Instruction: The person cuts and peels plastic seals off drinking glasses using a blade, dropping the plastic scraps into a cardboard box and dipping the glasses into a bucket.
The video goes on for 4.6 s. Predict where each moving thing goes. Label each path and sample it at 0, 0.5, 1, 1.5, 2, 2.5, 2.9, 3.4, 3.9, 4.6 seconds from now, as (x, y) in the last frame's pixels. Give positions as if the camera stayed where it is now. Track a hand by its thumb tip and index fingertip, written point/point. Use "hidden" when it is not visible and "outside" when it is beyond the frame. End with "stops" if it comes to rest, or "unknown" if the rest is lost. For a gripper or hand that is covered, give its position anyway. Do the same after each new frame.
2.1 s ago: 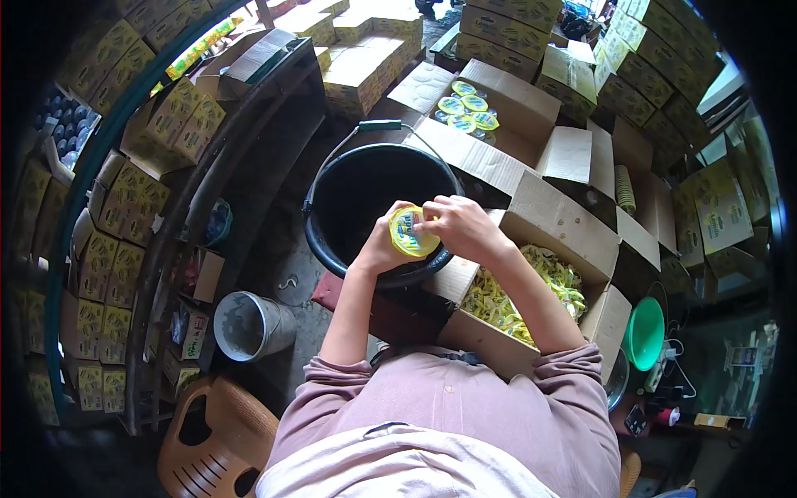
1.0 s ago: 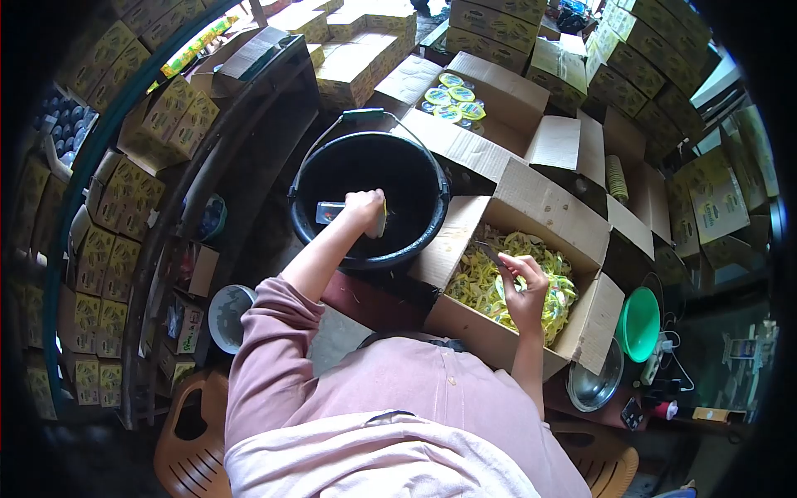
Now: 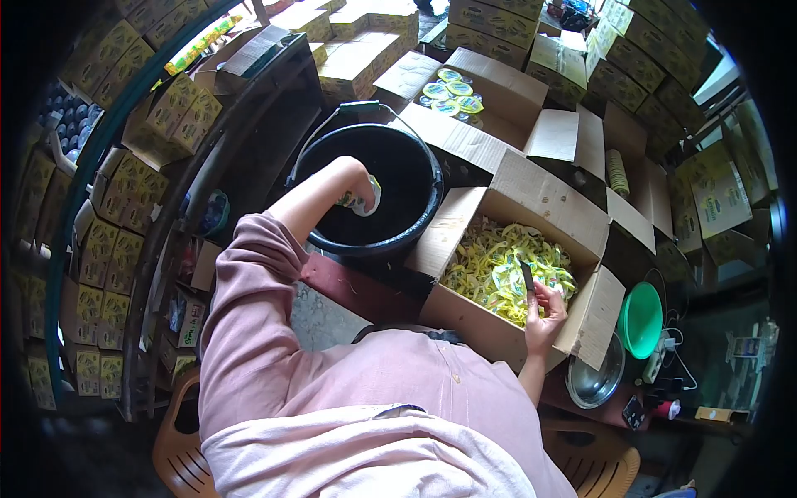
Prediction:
clear plastic cup with yellow rim: (361, 195) (364, 226) (372, 217) (364, 228) (369, 226) (387, 195) (369, 212) (365, 224) (459, 202) (541, 284)
small metal blade: (527, 276) (534, 293) (539, 310) (567, 329) (587, 355) (595, 353) (612, 330) (589, 326) (577, 310) (560, 283)
left hand: (365, 215)/(350, 195) (360, 248)/(362, 229) (378, 233)/(370, 204) (368, 245)/(353, 224) (379, 243)/(356, 231) (393, 212)/(377, 186) (379, 224)/(358, 208) (375, 236)/(351, 217) (471, 200)/(465, 182) (529, 311)/(544, 260)
right hand: (532, 293)/(536, 283) (539, 309)/(542, 301) (537, 328)/(549, 316) (561, 344)/(575, 335) (580, 369)/(592, 361) (587, 368)/(599, 359) (605, 344)/(615, 337) (581, 340)/(591, 330) (569, 324)/(578, 313) (568, 300)/(570, 286)

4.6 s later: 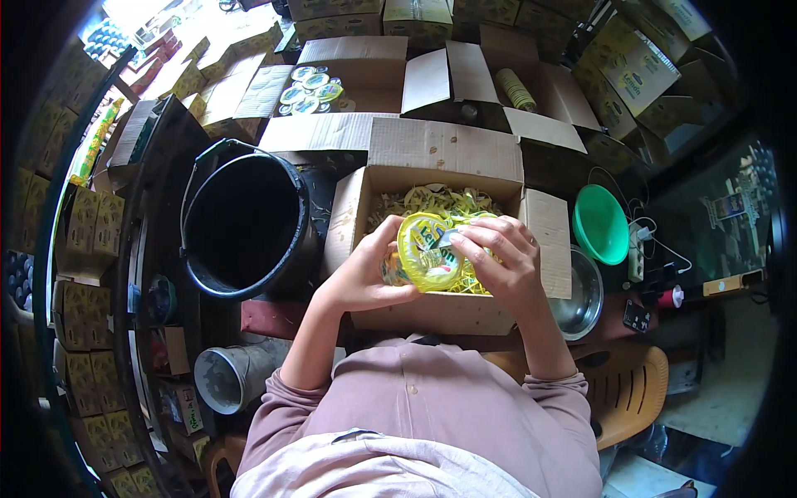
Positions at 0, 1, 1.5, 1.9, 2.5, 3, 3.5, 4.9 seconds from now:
clear plastic cup with yellow rim: (423, 253) (426, 256) (430, 279) (444, 244) (438, 250) (439, 295) (435, 247) (416, 292)
small metal blade: (446, 242) (435, 251) (445, 255) (462, 230) (452, 241) (475, 230) (452, 232) (448, 257)
left hand: (420, 289)/(416, 224) (436, 296)/(436, 239) (432, 314)/(453, 283) (442, 280)/(439, 222) (450, 273)/(444, 234) (436, 329)/(460, 289) (436, 283)/(429, 224) (390, 284)/(444, 313)
right hand: (467, 256)/(458, 240) (465, 260)/(452, 240) (455, 261)/(448, 233) (480, 226)/(487, 202) (474, 238)/(472, 210) (464, 259)/(459, 236) (475, 238)/(468, 210) (452, 272)/(448, 250)

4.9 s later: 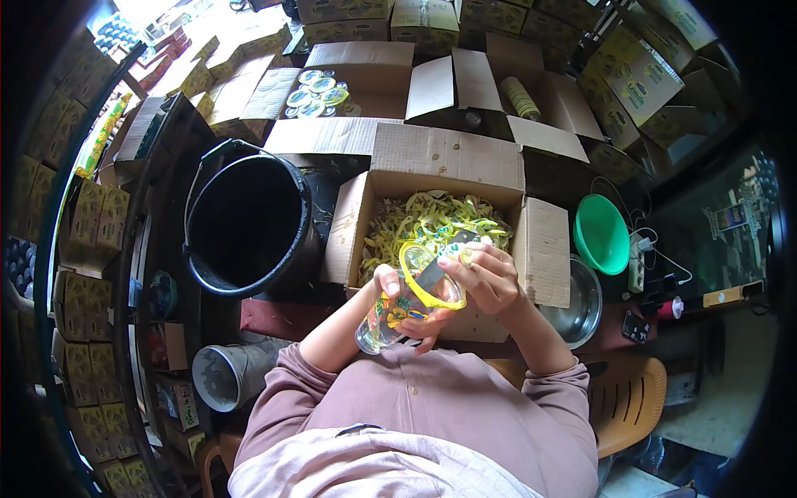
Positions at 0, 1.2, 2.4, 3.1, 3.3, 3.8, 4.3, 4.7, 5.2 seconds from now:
clear plastic cup with yellow rim: (411, 295) (441, 282) (424, 253) (415, 248) (417, 244) (404, 237) (419, 246) stops
small metal blade: (443, 261) (474, 220) hidden hidden hidden (451, 245) (462, 262) (470, 276) (460, 258)
left hand: (385, 286)/(438, 317) (454, 308)/(456, 272) (426, 272)/(420, 231) (417, 265)/(424, 220) (429, 258)/(423, 220) (415, 248)/(408, 216) (433, 257)/(428, 226) (428, 258)/(429, 221) (437, 259)/(433, 224)
right hand: (447, 277)/(443, 255) (466, 245)/(472, 215) (452, 257)/(447, 249) (446, 267)/(439, 253) (439, 258)/(455, 259) (457, 251)/(484, 264) (438, 256)/(469, 268) (448, 264)/(475, 269) (455, 259)/(477, 264)

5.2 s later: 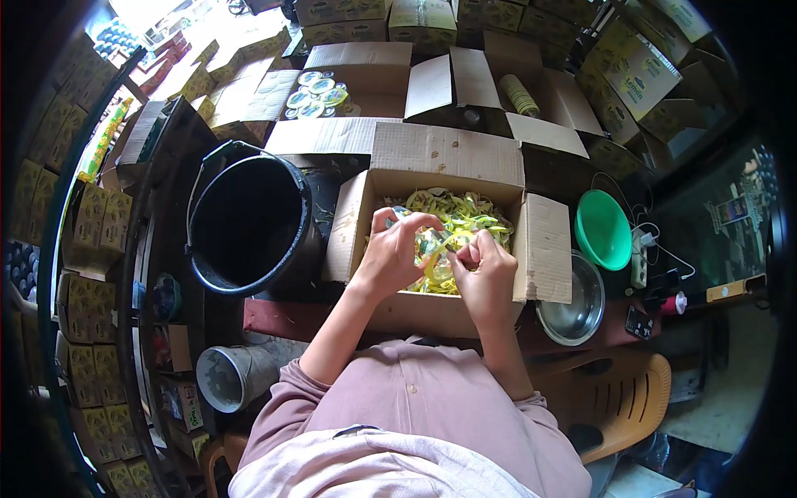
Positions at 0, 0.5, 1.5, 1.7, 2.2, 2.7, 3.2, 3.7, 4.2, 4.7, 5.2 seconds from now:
clear plastic cup with yellow rim: (422, 242) (402, 227) (395, 224) (395, 218) (393, 222) (396, 218) (391, 231) (395, 236) (408, 245) (407, 242) (413, 247)
small metal blade: (458, 253) (464, 242) (470, 223) (468, 231) (468, 218) (440, 221) (442, 235) (440, 233) (450, 216) (458, 227) (453, 225)
left hand: (436, 254)/(430, 219) (412, 241)/(410, 206) (417, 253)/(400, 205) (406, 248)/(388, 199) (419, 247)/(380, 201) (417, 252)/(406, 210) (423, 259)/(387, 199) (432, 261)/(388, 208) (437, 278)/(408, 216) (428, 279)/(409, 212) (433, 287)/(419, 219)
right hand: (453, 254)/(475, 259) (476, 262)/(498, 270) (474, 247)/(476, 235) (461, 252)/(463, 235) (459, 239)/(466, 222) (434, 245)/(443, 233) (438, 252)/(447, 244) (434, 249)/(440, 240) (445, 243)/(450, 227) (451, 247)/(459, 237) (453, 243)/(457, 235)

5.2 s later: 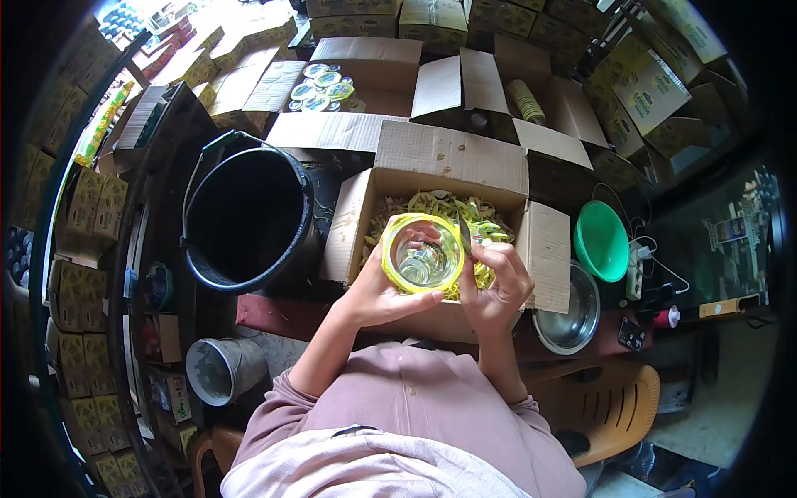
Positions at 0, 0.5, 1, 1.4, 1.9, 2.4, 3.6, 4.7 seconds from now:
left hand: (441, 297)/(430, 226) (436, 302)/(428, 233) (432, 318)/(438, 251) (428, 290)/(427, 227) (442, 285)/(430, 224) (439, 298)/(437, 239) (444, 282)/(427, 224) (442, 274)/(414, 217)

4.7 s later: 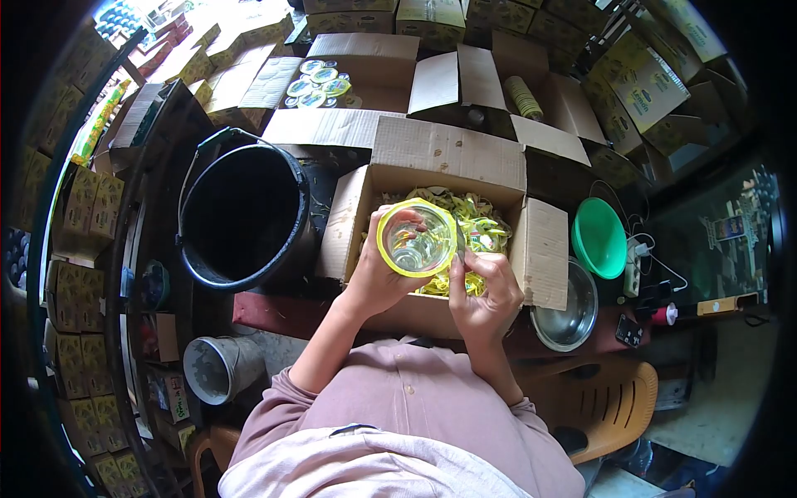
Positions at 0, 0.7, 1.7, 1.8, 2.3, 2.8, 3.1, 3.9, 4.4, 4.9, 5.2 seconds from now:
clear plastic cup with yellow rim: (417, 239) (419, 254) (411, 253) (413, 257) (417, 267) (415, 245) (424, 254) (414, 252) (421, 260) (414, 237) (421, 249)
left hand: (440, 271)/(411, 213) (430, 289)/(418, 226) (433, 287)/(414, 222) (434, 293)/(418, 222) (428, 305)/(427, 230) (421, 277)/(409, 215) (423, 290)/(411, 213) (416, 287)/(419, 228) (418, 295)/(430, 237) (433, 267)/(415, 218) (432, 282)/(426, 230)

